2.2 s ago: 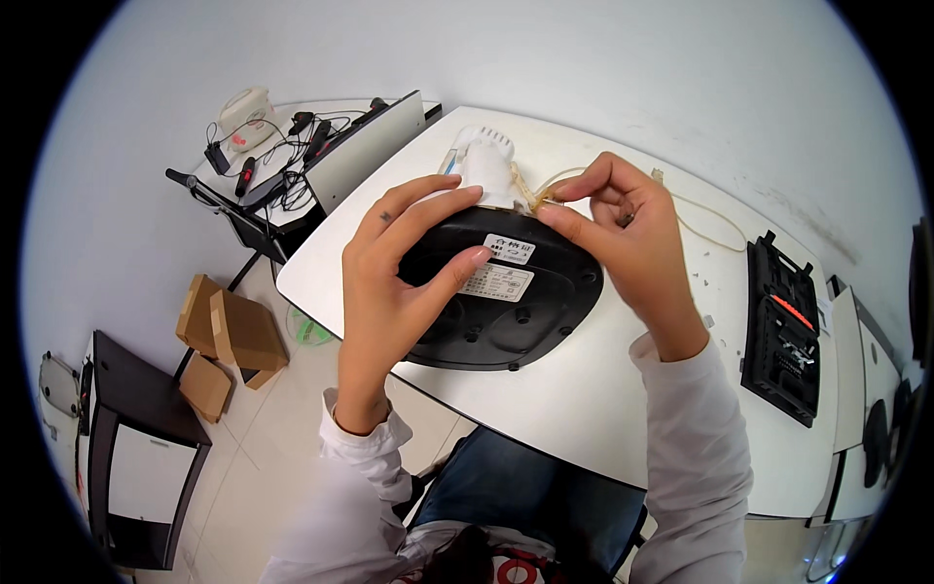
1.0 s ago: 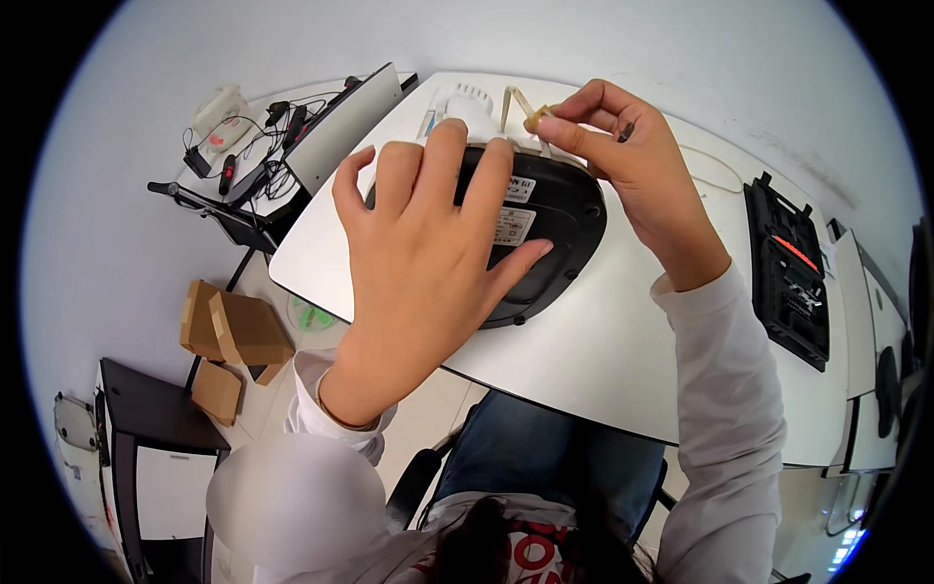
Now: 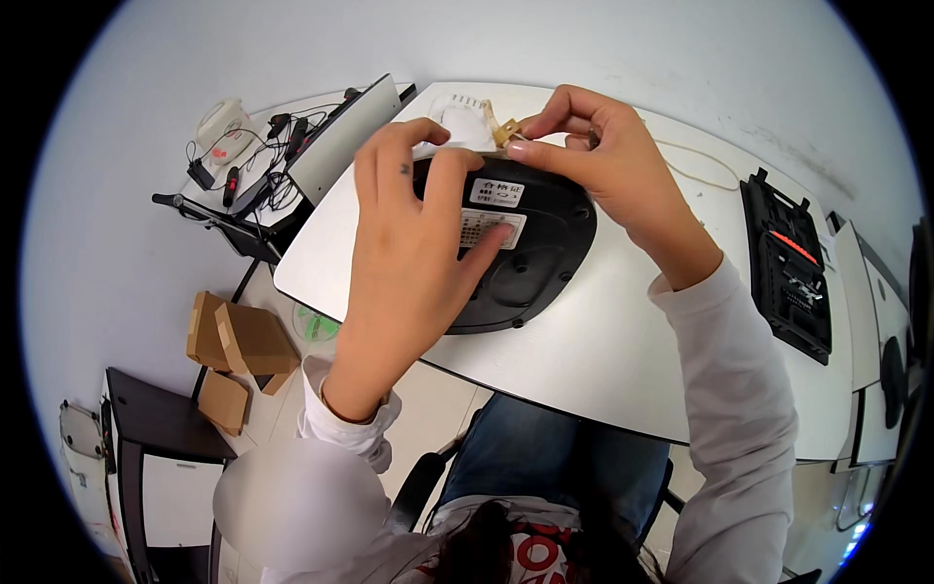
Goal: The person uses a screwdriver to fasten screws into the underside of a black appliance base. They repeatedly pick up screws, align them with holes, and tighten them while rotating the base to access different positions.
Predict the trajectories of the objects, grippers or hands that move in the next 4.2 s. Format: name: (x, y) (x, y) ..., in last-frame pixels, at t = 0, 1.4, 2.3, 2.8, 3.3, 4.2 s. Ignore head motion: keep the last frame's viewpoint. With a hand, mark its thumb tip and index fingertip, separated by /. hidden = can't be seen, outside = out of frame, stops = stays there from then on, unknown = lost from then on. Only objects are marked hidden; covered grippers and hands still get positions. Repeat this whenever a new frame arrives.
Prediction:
appliance with black base: (489, 242) (491, 239) (483, 240) (488, 241) (491, 241) (504, 204)
metal screwdriver bit: hidden (570, 120) (578, 140) (618, 156) (611, 202) (592, 152)
beige power cord: (671, 143) (710, 154) (675, 143) (614, 129) stops
left hand: (489, 220)/(474, 163) (509, 261)/(499, 171) (506, 249)/(506, 163) (500, 204)/(493, 141) (500, 194)/(501, 137) (499, 126)/(486, 83)
right hand: (509, 150)/(532, 140) (526, 140)/(551, 139) (523, 141)/(527, 142) (562, 151)/(556, 145) (567, 218)/(571, 184) (596, 159)/(607, 155)

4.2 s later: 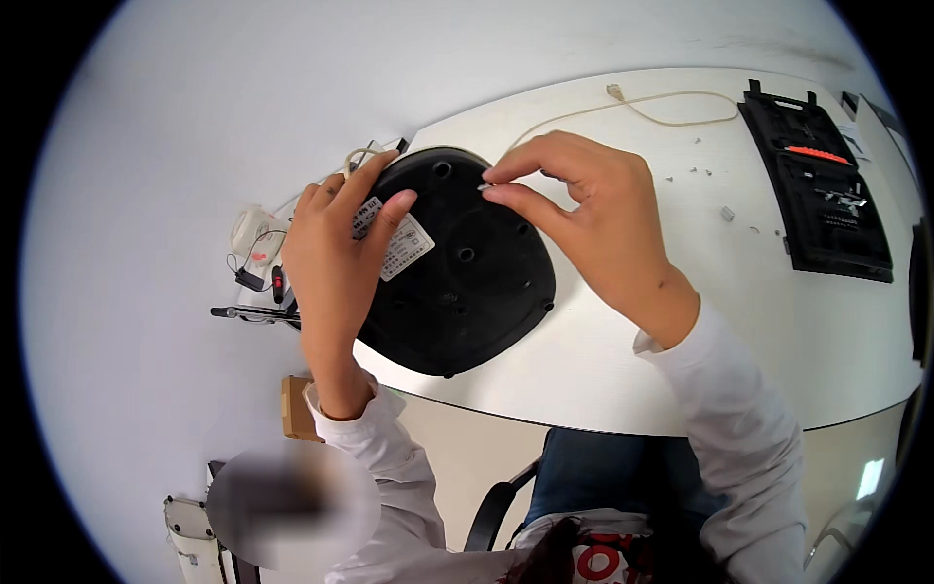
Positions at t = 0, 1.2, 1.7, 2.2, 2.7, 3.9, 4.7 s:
appliance with black base: (450, 263) (461, 261) (479, 266) stops
metal screwdriver bit: (490, 187) (583, 187) (574, 201) (566, 202) (563, 201) (560, 197) (556, 174)
left hand: (413, 196)/(387, 161) (460, 190)/(429, 155) (491, 201)/(462, 160) (491, 204)/(464, 161) (495, 204)/(465, 161) (499, 207)/(468, 164) (509, 194)/(482, 162)
right hand: (495, 193)/(510, 180) (583, 185)/(557, 170) (565, 204)/(592, 200) (557, 204)/(583, 204) (552, 204)/(578, 204) (553, 201)/(570, 204) (560, 182)/(598, 211)

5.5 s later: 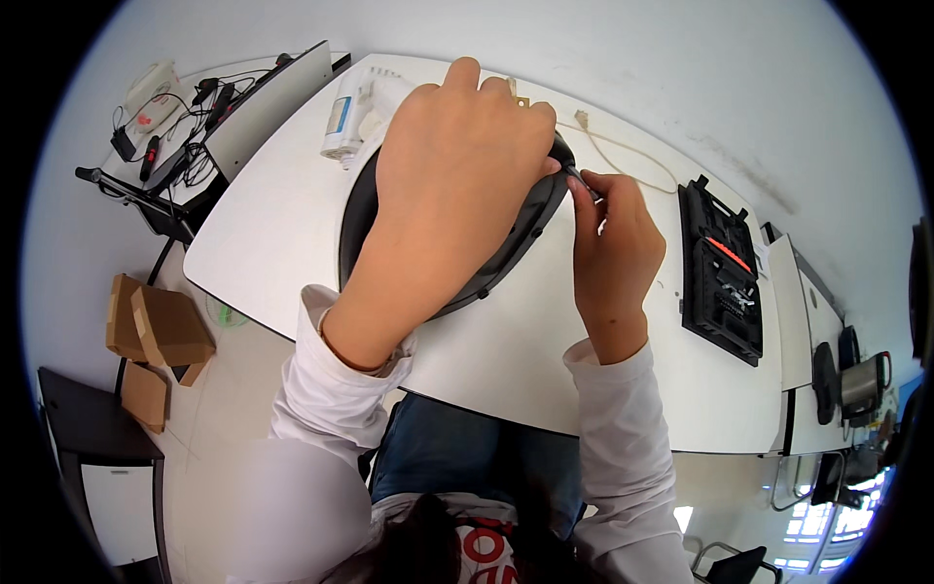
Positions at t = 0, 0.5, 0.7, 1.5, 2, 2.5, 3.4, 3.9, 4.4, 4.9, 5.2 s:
metal screwdriver bit: (582, 182) (582, 184) (578, 181) (575, 167) (575, 175) (569, 163) (574, 177) (568, 172) hidden hidden hidden
left hand: (530, 163)/(523, 122) (530, 161)/(523, 126) (532, 162)/(520, 128) (533, 157)/(512, 137) (532, 155)/(523, 118) (533, 156)/(526, 119) (531, 151)/(518, 113) (529, 149)/(515, 107) (528, 141)/(522, 100) (516, 143)/(511, 105) (515, 137)/(511, 102)
right hand: (572, 181)/(589, 195) (565, 178)/(583, 188) (569, 193)/(592, 186) (570, 178)/(601, 198) (576, 187)/(592, 196) (578, 162)/(568, 201) (578, 158)/(562, 184) (572, 184)/(592, 179) (553, 158)/(557, 174) (557, 156)/(528, 185) (550, 179)/(557, 182)

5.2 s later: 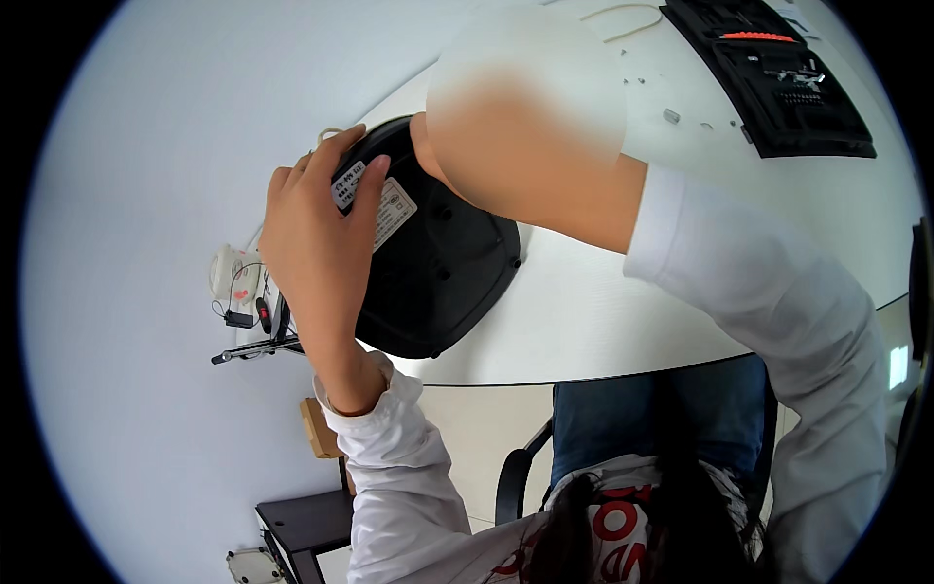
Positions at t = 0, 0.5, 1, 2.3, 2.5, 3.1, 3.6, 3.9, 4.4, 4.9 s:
appliance with black base: (417, 239) (417, 235) (420, 235) (423, 231) (411, 237) (420, 229) (418, 228) (450, 189) (312, 240) (317, 258)
metal screwdriver bit: hidden hidden (433, 138) hidden hidden (686, 245) (746, 138) (748, 142) (755, 149) (766, 172)
left hand: (379, 156)/(356, 137) (375, 158)/(351, 138) (376, 161)/(353, 141) (376, 159)/(351, 137) (367, 173)/(343, 148) (372, 182)/(349, 143) (385, 296)/(341, 261) (393, 268)/(376, 246) (312, 349)/(313, 316) (328, 363)/(327, 328)
right hand: (451, 145)/(463, 140) (427, 132)/(422, 135) (426, 129)/(483, 141) (432, 132)/(429, 126) (429, 141)/(431, 134) (690, 228)/(673, 245) (739, 154)/(733, 169) (746, 151)/(739, 172) (760, 152)/(755, 173) (761, 145)/(756, 168)

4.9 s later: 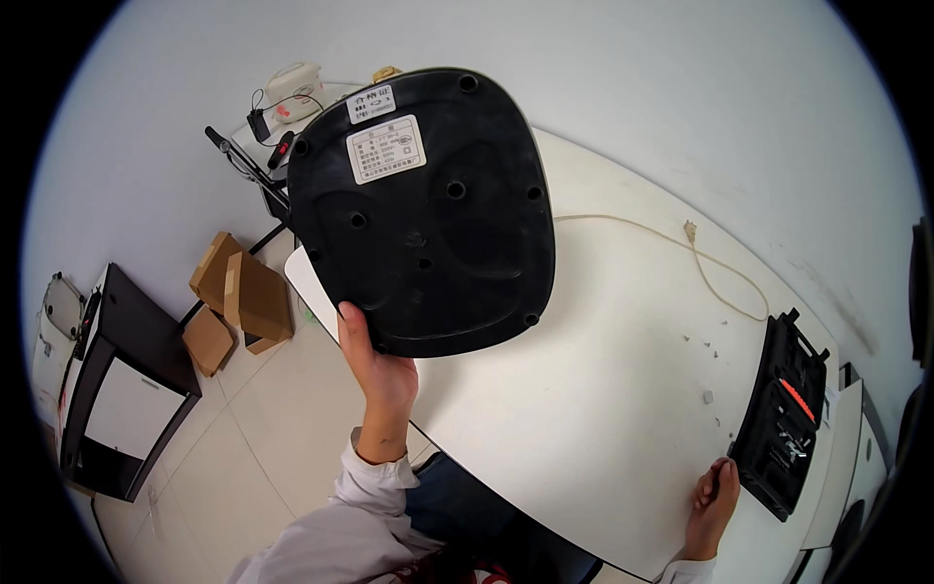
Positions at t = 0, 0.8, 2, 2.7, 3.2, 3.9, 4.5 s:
appliance with black base: (420, 213) (435, 198) (402, 237) (397, 263) (433, 259) stops
metal screwdriver bit: (718, 474) (714, 479) hidden hidden hidden (652, 292) (625, 282)
small silver screw: (686, 337) (686, 337) (686, 337) (689, 338) (685, 290) (591, 262) (569, 255)
left hand: (336, 306)/(356, 267) (347, 290)/(372, 252) (342, 343)/(345, 297) (329, 363)/(338, 327) (361, 382)/(371, 326) (364, 369)/(373, 317) unknown
right hand: (732, 460)/(716, 468) (727, 460)/(711, 468) (749, 435)/(729, 440) (692, 348)/(697, 341) (694, 305)/(705, 295) (593, 278)/(605, 271) (564, 270)/(579, 263)

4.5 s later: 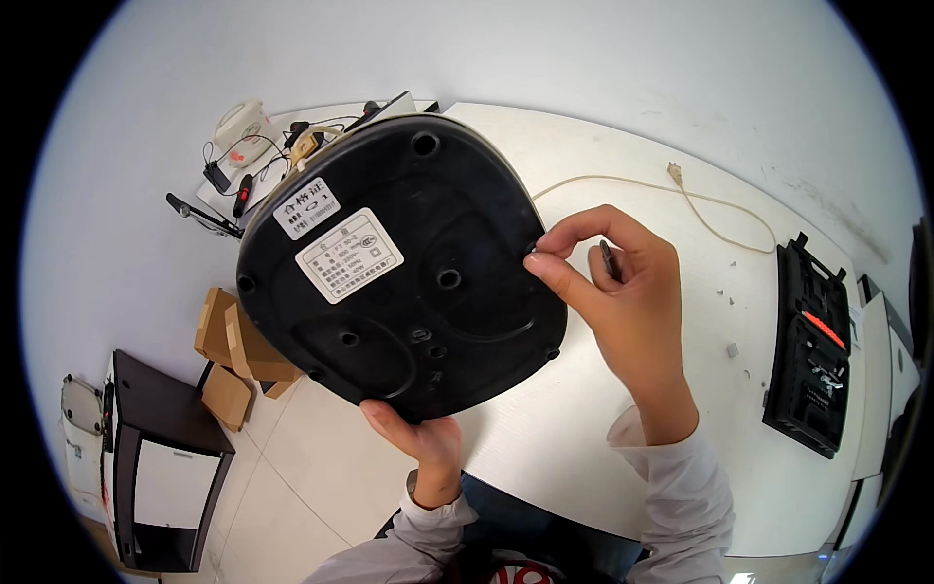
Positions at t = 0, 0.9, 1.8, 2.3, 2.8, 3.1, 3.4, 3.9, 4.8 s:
appliance with black base: (405, 272) (406, 270) (416, 270) (427, 270) (457, 271) (457, 273) (452, 273) stops
metal screwdriver bit: (610, 261) (604, 291) (589, 281) (597, 286) (621, 290) (622, 281) (619, 283) stops
right hand: (536, 263)/(551, 251) (590, 291)/(612, 281) (581, 286)/(609, 292) (601, 285)/(618, 300) (612, 286)/(637, 299) (616, 280)/(641, 289) (616, 285)/(645, 295) (607, 284)/(632, 293) (594, 285)/(615, 285)

